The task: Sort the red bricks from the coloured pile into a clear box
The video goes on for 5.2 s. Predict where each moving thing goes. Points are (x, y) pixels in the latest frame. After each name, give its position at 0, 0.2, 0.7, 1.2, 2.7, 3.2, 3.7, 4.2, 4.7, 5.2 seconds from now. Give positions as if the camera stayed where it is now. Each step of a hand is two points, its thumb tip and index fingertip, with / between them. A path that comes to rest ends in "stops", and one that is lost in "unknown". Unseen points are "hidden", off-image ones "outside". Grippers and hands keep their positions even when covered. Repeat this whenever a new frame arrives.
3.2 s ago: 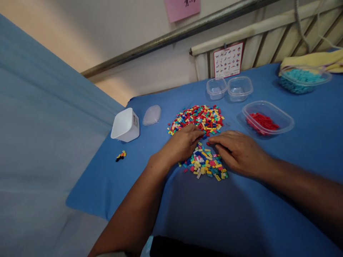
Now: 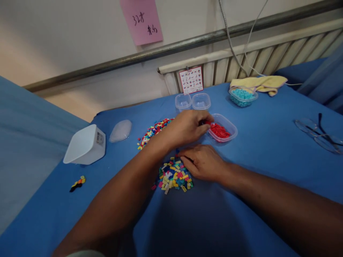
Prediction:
small red brick piece: hidden hidden hidden hidden hidden hidden hidden (179, 145) (172, 141) (182, 145)
left hand: (207, 127)/(213, 125) (206, 124)/(211, 122) (177, 159)/(179, 160) (174, 147)/(176, 148) (176, 144)/(177, 143) (181, 150)/(185, 149) (179, 155)/(183, 157) (180, 144)/(180, 140) (172, 141)/(172, 136) (181, 144)/(180, 141)
right hand: (181, 158)/(178, 159) (182, 159)/(178, 160) (186, 151)/(181, 153) (184, 152)/(181, 155) (185, 146)/(186, 150) (185, 147)/(186, 151) (186, 149)/(184, 150) (184, 148)/(184, 147) stops

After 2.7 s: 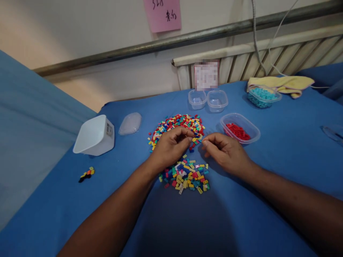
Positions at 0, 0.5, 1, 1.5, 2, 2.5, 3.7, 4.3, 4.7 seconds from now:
small red brick piece: hidden hidden hidden (195, 141) (188, 137) (199, 142) (198, 142) (199, 144) (200, 141)
left hand: (193, 140)/(193, 139) (196, 147)/(199, 147) (194, 152)/(197, 154) (198, 141)/(196, 137) (189, 136)/(188, 131) (200, 141)/(197, 137) (200, 144)/(196, 140) (202, 146)/(201, 143) (204, 146)/(203, 140)
right hand: (203, 143)/(201, 147) (202, 144)/(202, 148) (203, 146)/(200, 147) (203, 145)/(201, 144) (199, 149)/(198, 147) (200, 147)/(200, 146) (200, 146)/(199, 144) (198, 146)/(200, 153) (200, 142)/(203, 152)

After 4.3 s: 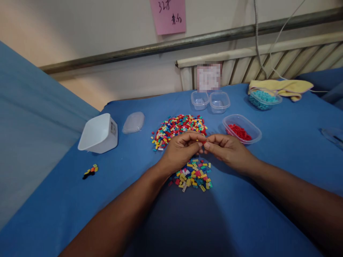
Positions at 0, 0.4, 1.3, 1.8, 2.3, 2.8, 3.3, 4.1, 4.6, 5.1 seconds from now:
small red brick piece: (203, 143) (204, 140) (205, 145) (207, 153) (204, 144) (202, 141) (202, 144) (206, 145) stops
left hand: (205, 145)/(205, 142) (207, 145)/(206, 140) (205, 148)/(206, 148) (206, 156)/(207, 156) (206, 147)/(203, 144) (203, 142)/(206, 136) (202, 141)/(204, 140) (207, 148)/(207, 144) (205, 148)/(207, 142) (207, 151)/(208, 147)
right hand: (202, 145)/(203, 152) (204, 141)/(206, 150) (206, 144)/(207, 155) (207, 154)/(213, 163) (205, 147)/(205, 145) (205, 145)/(205, 147) (206, 148)/(204, 148) (207, 147)/(205, 148) (207, 148)/(205, 149) (206, 149)/(205, 151)

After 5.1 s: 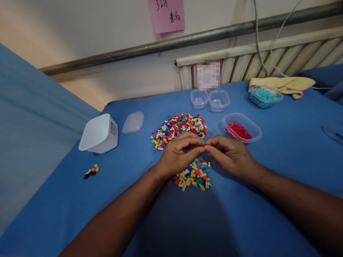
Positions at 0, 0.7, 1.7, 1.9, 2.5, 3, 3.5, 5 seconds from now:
small red brick piece: (205, 146) (198, 142) (198, 147) (199, 148) (204, 148) (205, 148) (204, 147) (205, 143)
left hand: (205, 150)/(207, 146) (202, 147)/(197, 140) (201, 151)/(203, 144) (200, 152)/(205, 145) (204, 153)/(211, 143) (204, 153)/(212, 142) (203, 152)/(209, 143) (210, 149)/(208, 139)
right hand: (205, 149)/(204, 150) (209, 142)/(202, 141) (204, 150)/(206, 147) (206, 149)/(205, 144) (205, 152)/(204, 140) (206, 149)/(207, 140) (205, 149)/(208, 140) (208, 146)/(212, 139)

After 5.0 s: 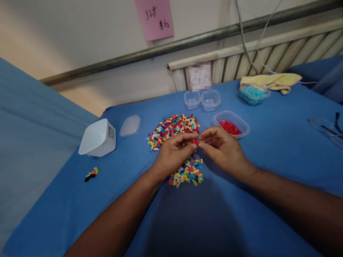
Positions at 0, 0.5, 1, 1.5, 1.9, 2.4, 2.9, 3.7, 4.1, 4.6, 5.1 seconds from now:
clear plastic box of red bricks: (232, 125) (232, 125) (232, 125) (232, 125) (232, 125) (232, 125) (227, 127) (217, 127) stops
small red brick: hidden hidden hidden hidden hidden hidden hidden hidden hidden (235, 116) (211, 131)
left hand: (200, 147)/(199, 138) (196, 142)/(193, 137) (229, 121)/(224, 111) (198, 157)/(196, 158) (176, 139)/(181, 139) (181, 141)/(184, 141) (181, 143)/(185, 143) (198, 154)/(198, 149) (203, 156)/(201, 149) (143, 123)/(147, 126) (148, 126)/(152, 130)
right hand: (198, 145)/(202, 138) (197, 148)/(194, 139) (197, 147)/(195, 147) (202, 138)/(197, 136) (198, 143)/(195, 140) (196, 148)/(193, 147) (221, 134)/(231, 115) (196, 158)/(195, 152) (202, 155)/(199, 152) (230, 123)/(235, 115) (213, 138)/(213, 134)

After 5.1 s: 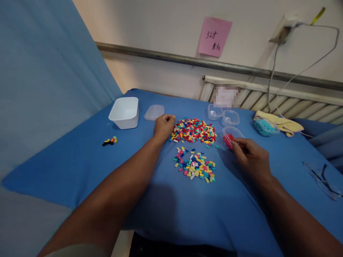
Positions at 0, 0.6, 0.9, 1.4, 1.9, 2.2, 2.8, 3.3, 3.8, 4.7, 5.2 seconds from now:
right hand: (232, 145)/(232, 142) (208, 150)/(206, 150) (203, 140)/(201, 142) (198, 141)/(195, 142) (200, 142)/(198, 143) (198, 142)/(197, 144) (236, 136)/(235, 136) (190, 141)/(186, 141) (197, 143)/(195, 143) unknown

